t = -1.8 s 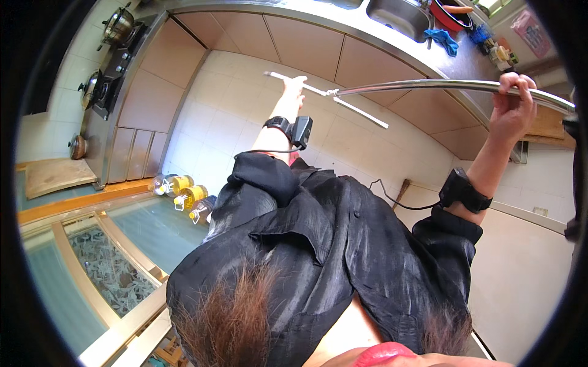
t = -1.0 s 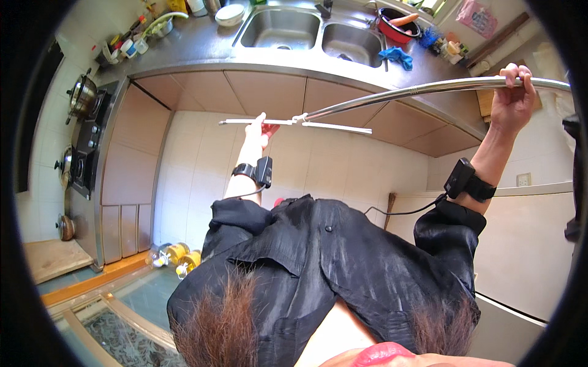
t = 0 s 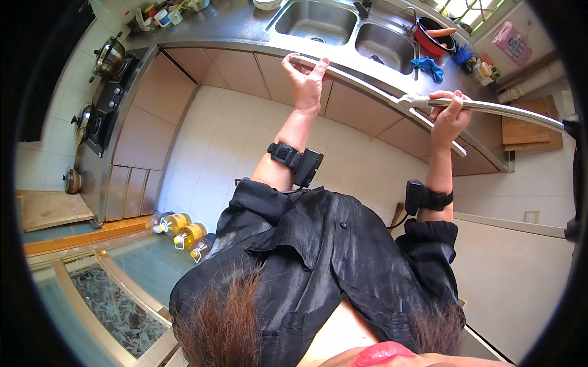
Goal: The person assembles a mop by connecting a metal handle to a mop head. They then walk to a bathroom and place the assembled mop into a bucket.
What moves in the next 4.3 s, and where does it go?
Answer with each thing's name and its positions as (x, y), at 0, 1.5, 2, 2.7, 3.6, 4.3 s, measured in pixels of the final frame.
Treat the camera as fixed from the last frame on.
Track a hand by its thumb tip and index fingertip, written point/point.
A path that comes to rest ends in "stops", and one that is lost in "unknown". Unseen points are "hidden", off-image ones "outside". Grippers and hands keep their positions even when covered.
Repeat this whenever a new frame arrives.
metal-handled mop with flat white head: (478, 106) (386, 144) (389, 159) (423, 180) (423, 174) (387, 156)
left hand: (326, 62)/(297, 52) (387, 89)/(408, 74) (407, 147)/(409, 147) (450, 221)/(444, 201) (433, 181)/(427, 185) (424, 169)/(413, 167)
right hand: (459, 93)/(450, 96) (372, 153)/(372, 150) (382, 161)/(378, 157) (402, 173)/(401, 174) (417, 169)/(415, 171) (364, 153)/(360, 158)

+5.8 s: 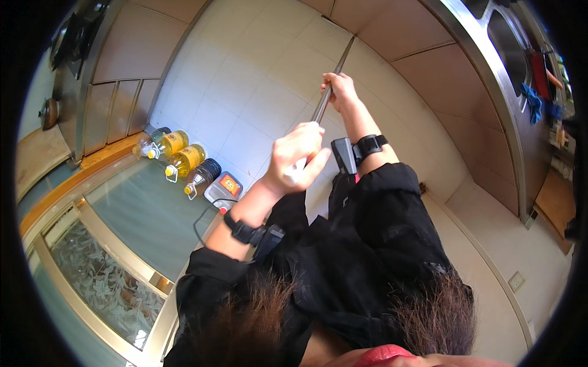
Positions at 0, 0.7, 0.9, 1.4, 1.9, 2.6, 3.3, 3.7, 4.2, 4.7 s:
metal-handled mop with flat white head: (327, 95) (237, 77) (254, 37) (157, 24) (173, 12) (164, 34) (125, 104) (128, 131) (128, 146) (133, 181)
left hand: (322, 149)/(311, 158) (189, 137)/(176, 148) (225, 62)/(210, 70) (100, 34)/(88, 46) (131, 12)/(119, 24) (121, 46)/(113, 60) (106, 114)/(99, 126) (87, 151)/(85, 169) (109, 157)/(111, 164) (102, 214)/(103, 222)
right hand: (325, 73)/(326, 76) (259, 66)/(259, 69) (273, 27)/(272, 30) (188, 31)/(189, 36) (201, 16)/(203, 19) (193, 27)/(195, 30) (143, 95)/(147, 95) (159, 120)/(162, 121) (141, 136)/(145, 136) (160, 161)/(162, 159)

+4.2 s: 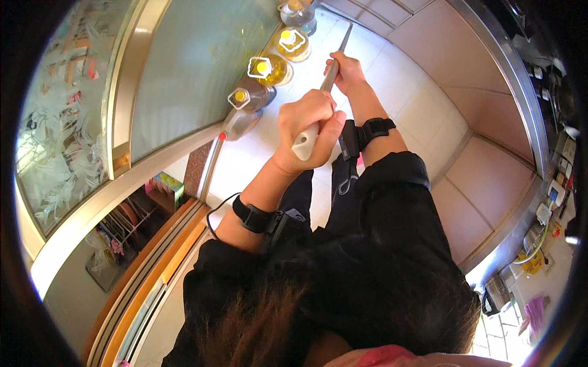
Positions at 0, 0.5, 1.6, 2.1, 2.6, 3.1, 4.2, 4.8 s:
metal-handled mop with flat white head: (331, 75) (287, 153) (431, 153) (415, 152) (270, 223) (230, 209) (330, 256) (296, 267)
left hand: (339, 118)/(325, 127) (256, 233)/(243, 240) (435, 231)/(432, 234) (415, 216)/(411, 216) (229, 283)/(233, 283) (201, 282)/(193, 283) (297, 303)/(290, 303) (264, 325)/(253, 320)
right hand: (330, 54)/(329, 59) (300, 123)/(303, 133) (419, 126)/(414, 125) (404, 124)/(400, 126) (291, 187)/(289, 190) (247, 164)/(249, 167) (355, 222)/(352, 221) (310, 232)/(307, 229)

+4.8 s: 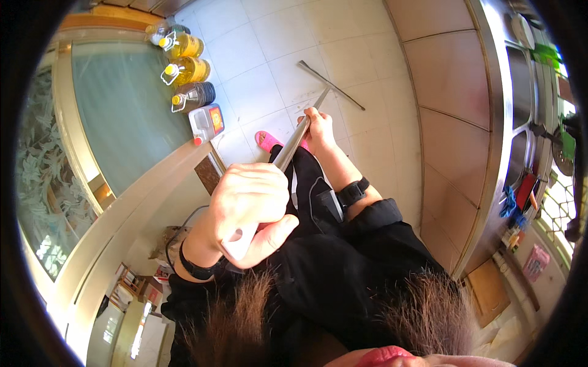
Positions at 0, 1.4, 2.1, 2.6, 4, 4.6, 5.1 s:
metal-handled mop with flat white head: (301, 129) (251, 211) (236, 229) (235, 169) (338, 151) (408, 154) (386, 150)
left hand: (293, 219)/(259, 220) (270, 317)/(252, 316) (237, 310)/(236, 310) (245, 263)/(234, 271) (340, 203)/(329, 210) (414, 198)/(409, 198) (405, 232)/(391, 236)
right hand: (307, 110)/(305, 114) (257, 173)/(261, 178) (246, 193)/(250, 194) (240, 132)/(244, 135) (329, 128)/(323, 133) (400, 129)/(397, 132) (361, 114)/(357, 117)

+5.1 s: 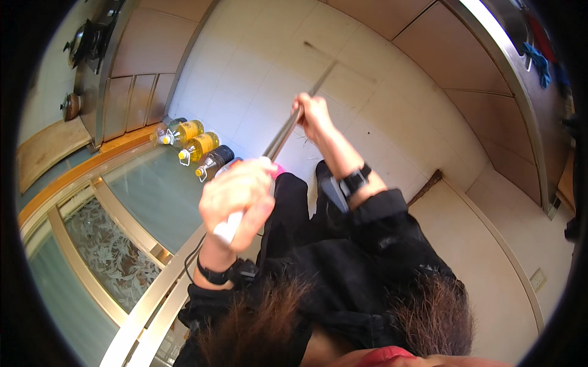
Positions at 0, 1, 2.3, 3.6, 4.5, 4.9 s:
metal-handled mop with flat white head: (295, 117) (396, 185) (357, 202) (311, 235) (323, 217) (353, 244)
left hand: (272, 196)/(258, 205) (391, 262)/(380, 257) (322, 223)/(321, 217) (308, 257)/(285, 254) (273, 254)/(257, 251) (336, 268)/(332, 266)
right hand: (297, 97)/(295, 103) (389, 157)/(385, 160) (374, 192)/(369, 192) (320, 211)/(315, 215) (338, 183)/(333, 185) (365, 229)/(362, 228)

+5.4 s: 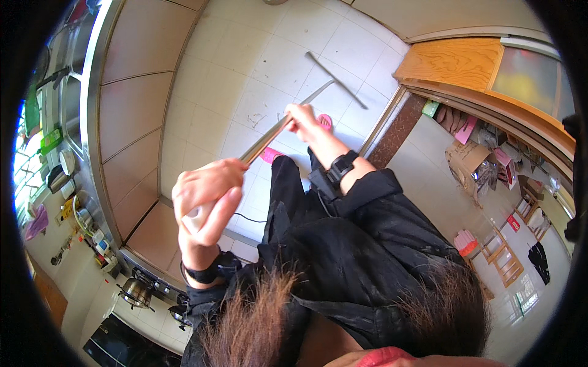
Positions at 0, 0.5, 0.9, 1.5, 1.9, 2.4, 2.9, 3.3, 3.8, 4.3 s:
metal-handled mop with flat white head: (280, 126) (342, 121) (357, 103) (319, 120) (244, 139) (169, 156) (190, 146) (183, 199) (164, 198) (211, 170)
left hand: (238, 198)/(236, 196) (323, 155)/(306, 159) (356, 80)/(349, 103) (290, 175)/(270, 178) (197, 173)/(195, 179) (125, 207)/(124, 212) (174, 198)/(169, 202) (156, 245)/(163, 246) (161, 251)/(155, 252) (186, 221)/(193, 222)
right hand: (286, 108)/(288, 113) (345, 108)/(345, 112) (353, 97)/(354, 100) (327, 105)/(328, 112) (276, 115)/(276, 118) (199, 125)/(199, 133) (207, 116)/(209, 116) (199, 166)/(199, 171) (175, 172)/(179, 175) (222, 147)/(228, 149)

